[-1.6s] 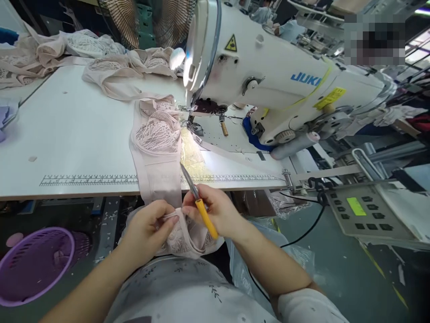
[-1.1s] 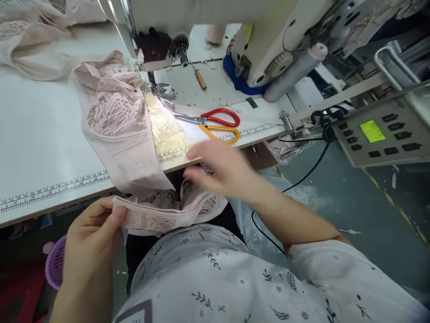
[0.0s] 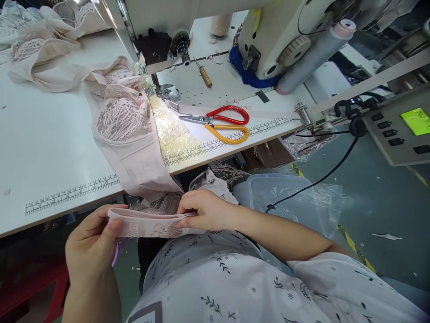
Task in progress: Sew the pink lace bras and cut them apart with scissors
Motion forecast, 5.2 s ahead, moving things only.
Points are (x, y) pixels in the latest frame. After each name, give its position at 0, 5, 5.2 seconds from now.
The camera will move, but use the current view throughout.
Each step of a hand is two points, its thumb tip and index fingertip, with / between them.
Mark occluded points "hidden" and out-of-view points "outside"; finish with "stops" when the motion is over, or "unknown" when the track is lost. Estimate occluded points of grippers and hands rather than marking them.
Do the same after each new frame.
pink lace bra: (155, 223) (149, 237) (156, 237)
right hand: (176, 229)/(180, 223) (189, 230)/(184, 231) (192, 236)/(186, 237)

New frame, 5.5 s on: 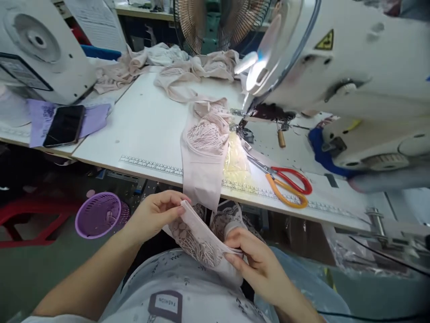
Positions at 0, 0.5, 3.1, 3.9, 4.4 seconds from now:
red and yellow handled scissors: (277, 179) (277, 179) (282, 173) (258, 220) (255, 212)
pink lace bra: (202, 242) (208, 244) hidden (224, 235) (224, 236)
left hand: (185, 210)/(183, 213) (192, 215)/(194, 221) unknown
right hand: (230, 254)/(225, 257) (232, 253)/(228, 255) (298, 202)/(290, 197) (240, 231)/(241, 222) (230, 221)/(238, 220)

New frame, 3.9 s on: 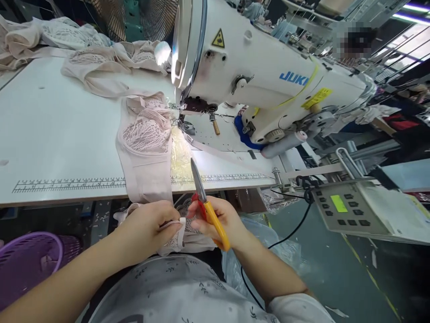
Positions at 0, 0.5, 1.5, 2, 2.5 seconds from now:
red and yellow handled scissors: (207, 208) (196, 205) (202, 241) stops
pink lace bra: (178, 237) (177, 238) (166, 241) stops
left hand: (177, 222)/(173, 233) (177, 224)/(171, 234) (176, 222)/(161, 230) stops
right hand: (190, 227)/(192, 216) (179, 222)/(188, 216) (217, 266)/(208, 247) (206, 269)/(208, 246) (204, 268)/(206, 248)

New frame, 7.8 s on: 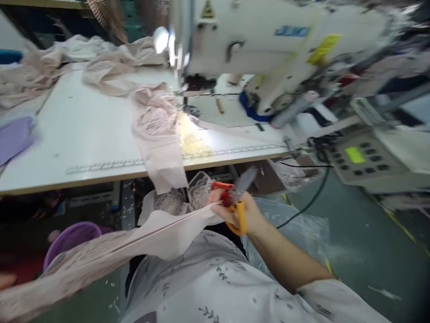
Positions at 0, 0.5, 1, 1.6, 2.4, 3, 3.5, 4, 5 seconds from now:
red and yellow handled scissors: (234, 201) (233, 210) (220, 189) (217, 189) (219, 187) (223, 212) (222, 214) (228, 196) (298, 172)
pink lace bra: (118, 251) (179, 237) (166, 196) (217, 184) (219, 183) (211, 180) (212, 182) (214, 181) (144, 192)
right hand: (214, 210)/(216, 208) (212, 211)/(221, 210) (211, 189)/(220, 192) (210, 190)/(220, 192) (211, 190)/(222, 190) (211, 223)/(220, 212) (211, 224)/(223, 215) (216, 200)/(225, 198) (271, 177)/(279, 180)

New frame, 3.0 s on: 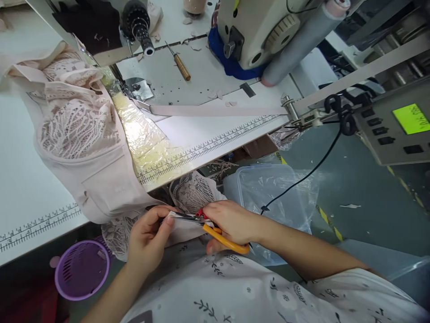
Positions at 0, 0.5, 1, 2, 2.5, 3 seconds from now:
red and yellow handled scissors: (213, 229) (213, 228) (215, 220) (334, 217) (242, 198) (109, 151)
pink lace bra: (181, 231) (184, 232) (186, 234) outside (126, 305) (126, 305)
right hand: (201, 255)/(211, 227) (202, 248)/(215, 229) (199, 238)/(212, 217) (281, 227)/(291, 216) (225, 203)/(238, 201) (124, 159)/(122, 147)

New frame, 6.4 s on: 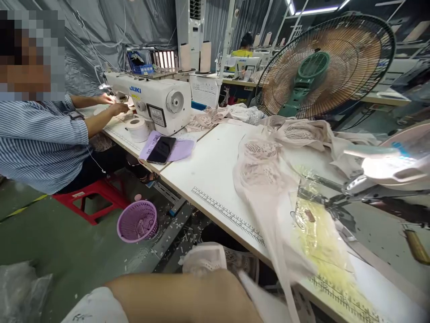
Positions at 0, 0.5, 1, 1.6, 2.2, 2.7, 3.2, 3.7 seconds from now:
red and yellow handled scissors: hidden hidden outside outside (324, 317) outside outside outside
pink lace bra: (262, 303) (233, 317) outside outside outside outside outside outside
pink lace bra: (261, 175) (286, 198) stops
left hand: outside (236, 301)/(230, 296) outside outside outside/(299, 318) outside/(287, 317) outside/(286, 319) outside/(283, 317)

